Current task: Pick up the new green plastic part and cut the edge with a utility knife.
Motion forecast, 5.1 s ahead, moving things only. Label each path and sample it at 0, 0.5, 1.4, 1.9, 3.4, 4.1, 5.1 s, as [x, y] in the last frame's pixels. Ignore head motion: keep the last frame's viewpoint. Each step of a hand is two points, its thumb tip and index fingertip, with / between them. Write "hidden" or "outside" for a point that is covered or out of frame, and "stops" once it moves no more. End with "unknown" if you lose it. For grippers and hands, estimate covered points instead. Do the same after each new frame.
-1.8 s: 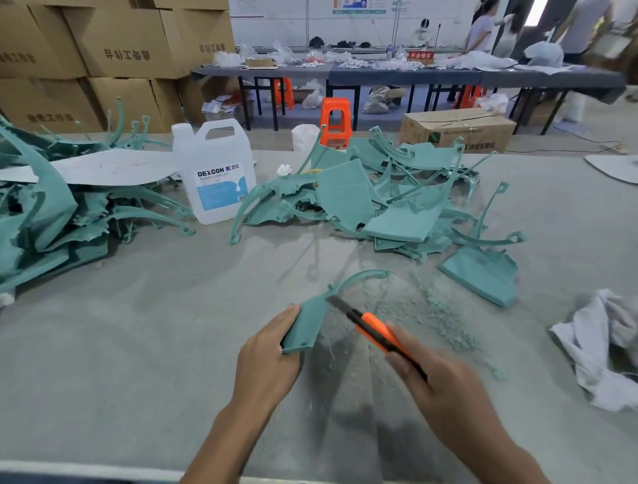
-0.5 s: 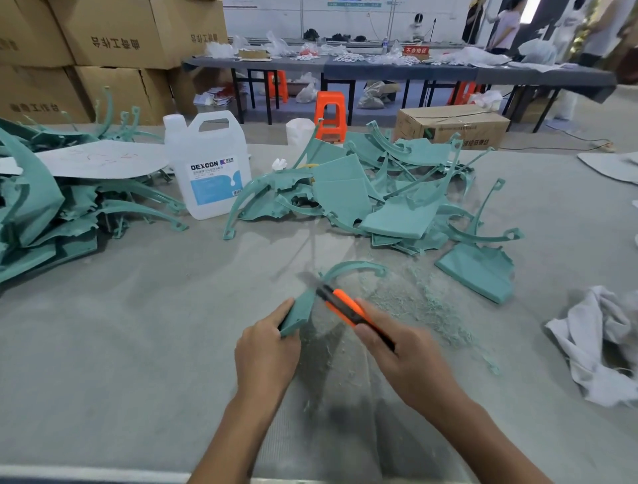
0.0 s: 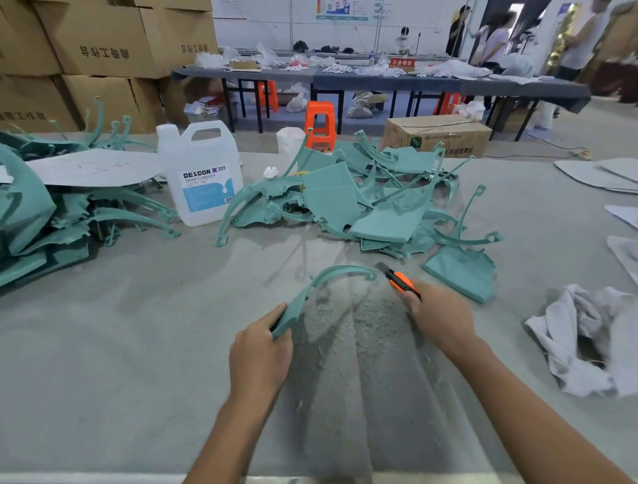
green plastic part: [294, 310] [297, 313] [320, 319] [331, 341] [330, 346] [331, 346] [229, 320]
orange utility knife: [402, 282] [417, 286] [413, 316] [392, 336] [375, 334] [418, 292] [379, 326]
left hand: [279, 326]/[284, 300] [283, 329]/[287, 301] [310, 322]/[283, 264] [357, 363]/[321, 316] [358, 365]/[318, 317] [357, 364]/[317, 317] [316, 330]/[322, 325]
right hand: [405, 288]/[410, 291] [423, 293]/[422, 295] [412, 336]/[414, 330] [406, 354]/[390, 334] [386, 340]/[378, 328] [427, 300]/[415, 293] [380, 343]/[385, 328]

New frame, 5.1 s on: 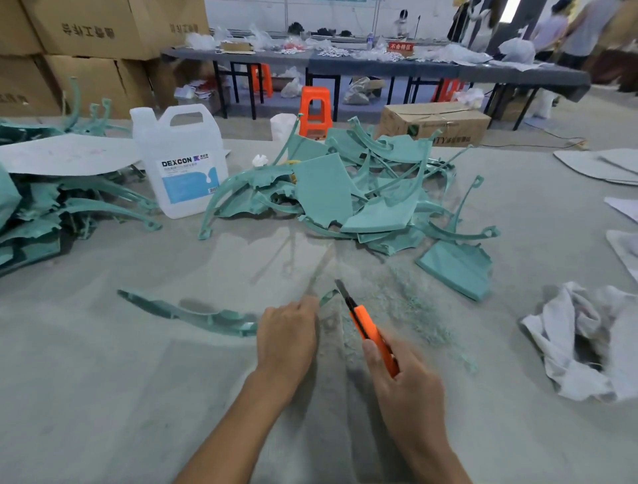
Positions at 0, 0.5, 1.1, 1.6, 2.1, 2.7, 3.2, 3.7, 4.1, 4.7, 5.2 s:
green plastic part: [209, 319] [202, 310] [202, 306] [232, 337] [259, 323] [289, 320] [290, 320] [290, 321] [290, 320] [289, 319] [289, 314]
orange utility knife: [368, 326] [376, 324] [361, 325] [389, 316] [356, 324] [340, 331] [348, 329] [344, 336] [351, 358] [355, 349] [364, 351]
left hand: [302, 329]/[309, 324] [302, 325]/[311, 315] [301, 325]/[310, 320] [328, 272]/[334, 259] [284, 350]/[243, 316] [310, 342]/[280, 317] [311, 342]/[281, 315] [303, 355]/[278, 308] [300, 353]/[275, 308] [299, 351]/[276, 305] [297, 345]/[278, 314]
right hand: [368, 345]/[374, 328] [375, 339]/[376, 331] [368, 335]/[366, 327] [394, 333]/[390, 326] [365, 345]/[363, 331] [347, 342]/[348, 335] [351, 338]/[347, 329] [352, 349]/[348, 340] [361, 370]/[355, 358] [363, 364]/[360, 353] [376, 369]/[370, 354]

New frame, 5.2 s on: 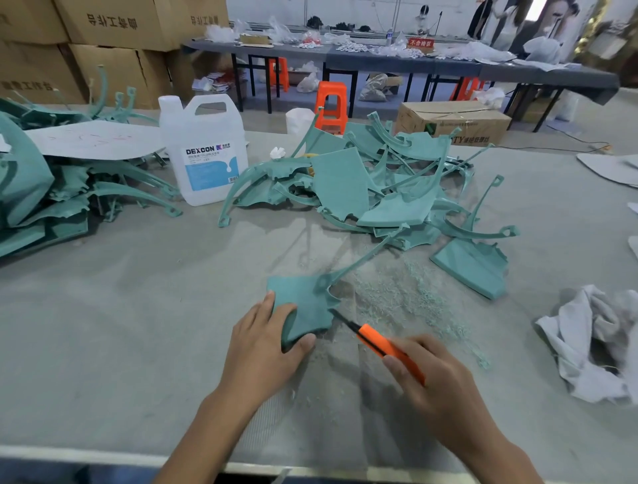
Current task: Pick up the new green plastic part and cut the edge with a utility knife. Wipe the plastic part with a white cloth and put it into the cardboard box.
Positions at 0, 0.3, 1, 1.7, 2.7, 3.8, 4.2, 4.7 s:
green plastic part: [304, 302] [304, 299] [316, 296] [312, 291] [311, 298] [287, 299] [290, 294] [290, 309]
orange utility knife: [378, 340] [387, 332] [382, 332] [379, 302] [386, 290] [352, 373] [324, 368] [308, 365]
left hand: [311, 332]/[293, 302] [305, 334]/[292, 294] [300, 317]/[298, 306] [293, 301]/[294, 299] [300, 314]/[301, 318] [272, 269]/[304, 231] [283, 266]/[290, 247] [285, 303]/[273, 279]
right hand: [390, 358]/[384, 343] [397, 352]/[392, 338] [392, 365]/[384, 329] [382, 326]/[378, 285] [392, 316]/[394, 276] [345, 375]/[347, 335] [318, 366]/[308, 350] [301, 361]/[291, 343]

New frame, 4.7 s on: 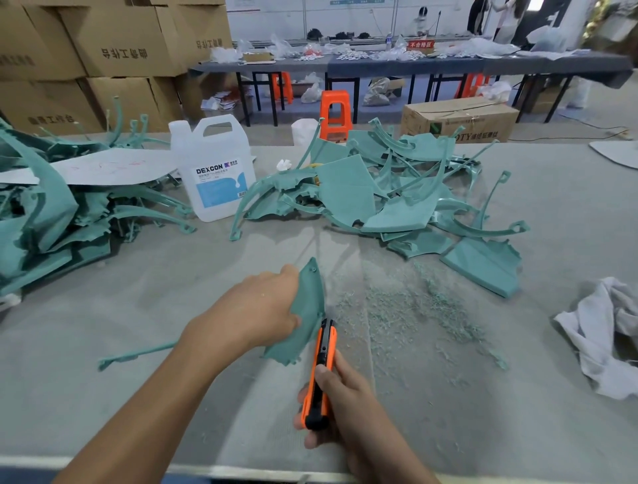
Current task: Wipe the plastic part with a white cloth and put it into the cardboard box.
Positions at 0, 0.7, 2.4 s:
orange utility knife: [321, 371] [329, 372] [484, 353]
white cloth: [601, 337] [601, 337] [549, 295]
left hand: [296, 311]/[283, 288] [298, 315]/[288, 301] [276, 329]/[288, 315]
right hand: [315, 367]/[304, 351] [326, 366]/[314, 346] [554, 294]/[574, 321]

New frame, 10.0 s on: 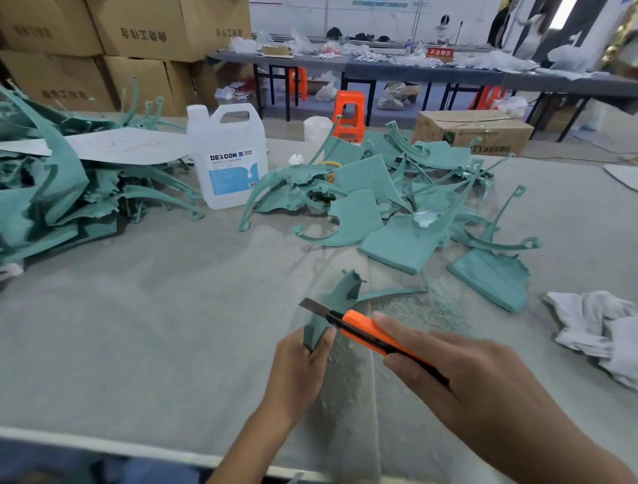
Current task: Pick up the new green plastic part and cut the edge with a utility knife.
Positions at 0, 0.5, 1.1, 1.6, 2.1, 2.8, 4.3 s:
orange utility knife: [371, 333] [407, 282] [392, 293] [390, 306] [367, 314] [365, 326] [351, 335]
green plastic part: [334, 304] [338, 307] [331, 308] [328, 307] [321, 305] [329, 308] [310, 305]
right hand: [388, 362]/[368, 307] [422, 296]/[399, 257] [407, 310]/[397, 277] [393, 333]/[393, 295] [365, 337]/[370, 301] [369, 342]/[370, 307] [354, 355]/[362, 312]

